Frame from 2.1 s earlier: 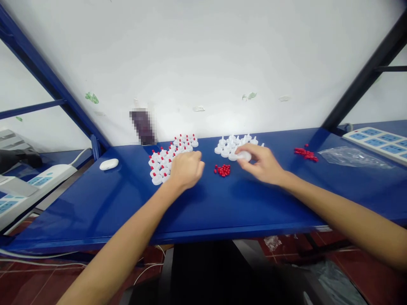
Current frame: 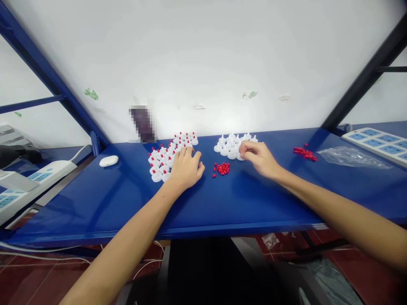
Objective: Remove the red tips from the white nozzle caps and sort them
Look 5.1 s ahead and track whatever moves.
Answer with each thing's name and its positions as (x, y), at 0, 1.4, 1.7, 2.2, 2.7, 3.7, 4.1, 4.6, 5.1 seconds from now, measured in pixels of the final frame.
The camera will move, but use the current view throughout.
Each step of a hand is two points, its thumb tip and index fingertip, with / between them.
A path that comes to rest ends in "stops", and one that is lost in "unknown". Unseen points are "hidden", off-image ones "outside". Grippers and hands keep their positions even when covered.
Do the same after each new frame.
white nozzle cap: hidden (231, 167) (231, 167) (231, 172) (225, 170) (228, 174) (228, 176) (228, 176) (237, 157)
left hand: (200, 162)/(200, 158) (222, 171)/(227, 169) (221, 170)/(225, 167) (220, 174)/(219, 173) (219, 175)/(213, 173) (220, 176)/(217, 176) (220, 178)/(216, 178) (221, 179)/(218, 177) (205, 162)/(206, 164)
right hand: (241, 155)/(245, 160) (227, 174)/(222, 159) (223, 174)/(224, 167) (222, 174)/(234, 182) (221, 176)/(223, 176) (226, 176)/(225, 175) (227, 178)/(228, 178) (226, 179)/(228, 177) (231, 161)/(232, 160)

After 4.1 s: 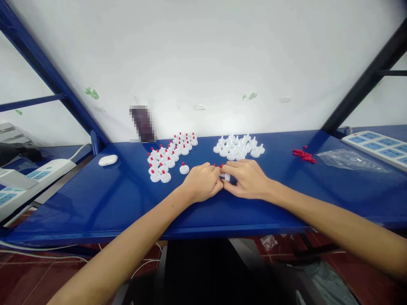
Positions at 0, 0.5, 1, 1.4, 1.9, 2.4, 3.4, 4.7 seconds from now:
white nozzle cap: (226, 177) (227, 178) (235, 158) (257, 150) hidden hidden hidden hidden
white nozzle cap: (184, 169) (184, 169) (184, 169) (184, 169) hidden hidden (213, 163) (228, 172)
left hand: (219, 179)/(215, 179) (219, 180)/(216, 178) (204, 163)/(205, 165) (205, 169)/(211, 167) (198, 161)/(200, 159) (191, 164)/(190, 163) (207, 163)/(214, 161) (223, 176)/(217, 174)
right hand: (225, 180)/(226, 179) (224, 180)/(226, 178) (229, 163)/(231, 161) (254, 146)/(256, 148) (249, 154)/(250, 153) (232, 166)/(233, 171) (229, 176)/(228, 178) (224, 176)/(224, 175)

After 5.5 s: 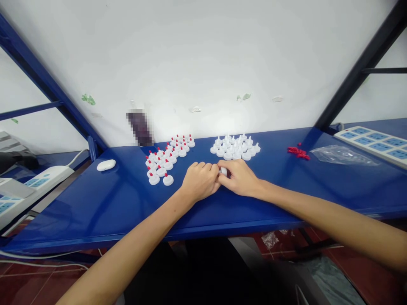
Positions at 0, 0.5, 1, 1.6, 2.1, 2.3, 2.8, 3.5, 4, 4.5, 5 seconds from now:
white nozzle cap: (223, 171) (224, 173) (236, 154) (235, 152) (233, 153) hidden hidden hidden hidden hidden hidden
white nozzle cap: (182, 152) (182, 152) (182, 152) (182, 152) (182, 152) (182, 152) hidden hidden (189, 156) (195, 159) (197, 165)
small red tip: (182, 147) (182, 147) (182, 147) (182, 147) (182, 147) (182, 147) hidden hidden hidden hidden (196, 160)
left hand: (219, 177)/(213, 175) (214, 177)/(212, 177) (187, 158)/(191, 160) (207, 172)/(212, 170) (203, 167)/(205, 167) (198, 165)/(203, 158) (190, 167)/(198, 158) (204, 170)/(199, 160) (199, 166)/(200, 158) (194, 166)/(203, 161) (196, 162)/(201, 159)
right hand: (220, 175)/(226, 177) (222, 178)/(221, 177) (232, 157)/(231, 154) (230, 154)/(228, 152) (229, 155)/(226, 153) (221, 151)/(216, 151) (210, 152)/(206, 149) (218, 153)/(215, 155) (215, 159)/(215, 160) (216, 169)/(218, 175) (206, 192)/(196, 187)

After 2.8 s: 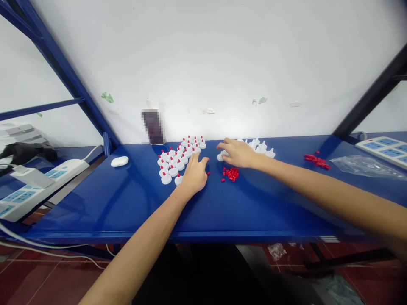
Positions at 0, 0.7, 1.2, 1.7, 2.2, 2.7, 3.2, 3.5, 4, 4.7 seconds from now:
white nozzle cap: hidden hidden (202, 158) (208, 161) (209, 167) (208, 167) (212, 167) (210, 166) (223, 161) (234, 170)
small red tip: hidden hidden hidden hidden (209, 162) (206, 161) (209, 162) (209, 162) (218, 161) hidden
left hand: (202, 169)/(210, 160) (216, 172)/(211, 161) (212, 168)/(213, 160) (206, 168)/(215, 163) (209, 164)/(214, 161) (207, 163)/(211, 161) (210, 164)/(213, 164) (208, 164)/(213, 164) (215, 164)/(220, 163) (224, 173)/(223, 175)
right hand: (223, 154)/(218, 151) (233, 156)/(229, 157) (229, 162)/(228, 163) (232, 172)/(233, 179) (220, 195)/(210, 189) (223, 184)/(211, 183) (231, 174)/(228, 175) (231, 180)/(225, 181) (236, 162)/(228, 158) (229, 173)/(237, 178)

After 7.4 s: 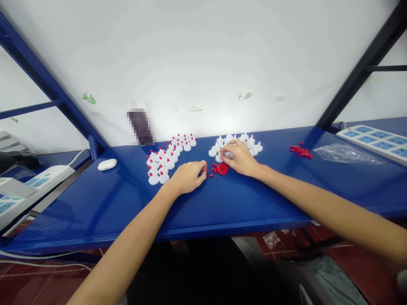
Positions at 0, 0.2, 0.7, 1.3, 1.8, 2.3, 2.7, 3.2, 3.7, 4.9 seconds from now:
white nozzle cap: (164, 178) (164, 178) (163, 174) (161, 170) (218, 162) (227, 156) (223, 153) (221, 156) (223, 154) (224, 162)
left hand: (204, 173)/(206, 174) (205, 172)/(209, 173) (188, 145)/(183, 156) (166, 168)/(155, 178) (221, 149)/(212, 162) (218, 160)/(222, 159) (221, 158)/(215, 169) (216, 151)/(208, 165) (219, 153)/(213, 167) (219, 165)/(218, 170)
right hand: (223, 157)/(221, 158) (221, 158)/(219, 161) (221, 160)/(216, 163) (220, 161)/(216, 165) (213, 169)/(216, 166) (224, 158)/(231, 164) (226, 150)/(233, 165) (226, 160)/(218, 154) (224, 152)/(234, 163) (218, 155)/(226, 171)

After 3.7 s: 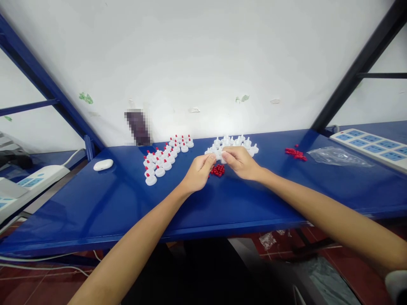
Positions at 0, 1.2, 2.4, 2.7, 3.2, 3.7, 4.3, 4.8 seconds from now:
white nozzle cap: (219, 156) (220, 164) (241, 141) (235, 150) hidden hidden hidden hidden
white nozzle cap: (167, 165) (167, 165) (167, 165) (167, 165) (167, 165) (167, 165) (179, 166) (190, 166)
small red tip: (165, 160) (165, 160) (165, 160) (165, 160) (165, 160) (165, 160) (179, 160) (191, 160)
left hand: (216, 155)/(209, 168) (216, 167)/(215, 171) (201, 161)/(204, 164) (202, 167)/(207, 166) (202, 170)/(209, 169) (204, 170)/(211, 168) (183, 153)/(181, 156) (195, 150)/(200, 156)
right hand: (220, 153)/(231, 164) (214, 157)/(223, 172) (238, 141)/(235, 139) (229, 152)/(223, 148) (224, 159)/(222, 160) (222, 158)/(220, 159) (224, 154)/(220, 157) (227, 160)/(225, 164)

